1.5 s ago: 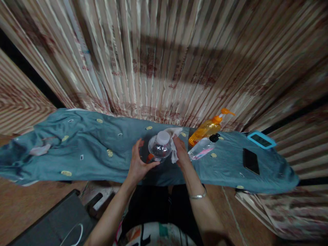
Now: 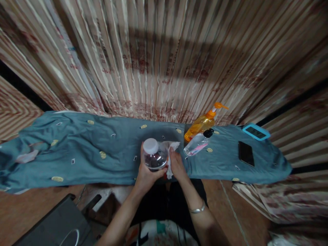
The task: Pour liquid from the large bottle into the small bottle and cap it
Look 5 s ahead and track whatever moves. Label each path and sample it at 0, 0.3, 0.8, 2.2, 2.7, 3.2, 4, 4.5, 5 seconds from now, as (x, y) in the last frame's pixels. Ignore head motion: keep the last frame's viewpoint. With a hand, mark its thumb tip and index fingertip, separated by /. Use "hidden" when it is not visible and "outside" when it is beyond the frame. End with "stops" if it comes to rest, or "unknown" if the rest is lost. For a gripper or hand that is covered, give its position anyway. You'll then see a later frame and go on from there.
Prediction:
large clear bottle with white cap: (155, 156) (154, 154) (162, 158) (115, 130) (113, 126) (113, 127) (113, 128) (114, 132) (114, 131)
white wiping tissue: (171, 154) (172, 163) (176, 168) (171, 142) (144, 163) (151, 149) (143, 167) (166, 151) (155, 159)
left hand: (167, 168)/(150, 147) (166, 167)/(150, 147) (165, 173)/(153, 147) (131, 138)/(107, 126) (126, 139)/(109, 128) unknown
right hand: (167, 147)/(161, 153) (169, 152)/(166, 160) (175, 152)/(167, 156) (166, 138)/(168, 137) (143, 167)/(141, 158) (146, 157)/(147, 149) (141, 174)/(138, 165) (162, 154)/(164, 147) (153, 162)/(153, 155)

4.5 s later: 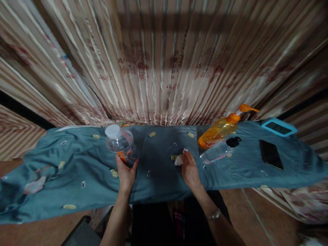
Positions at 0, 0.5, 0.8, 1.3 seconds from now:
white wiping tissue: (180, 159) (170, 170) (177, 136) (174, 182)
right hand: (176, 163)/(177, 154) (167, 174)/(166, 165) (170, 139)/(173, 133) (180, 188)/(171, 177)

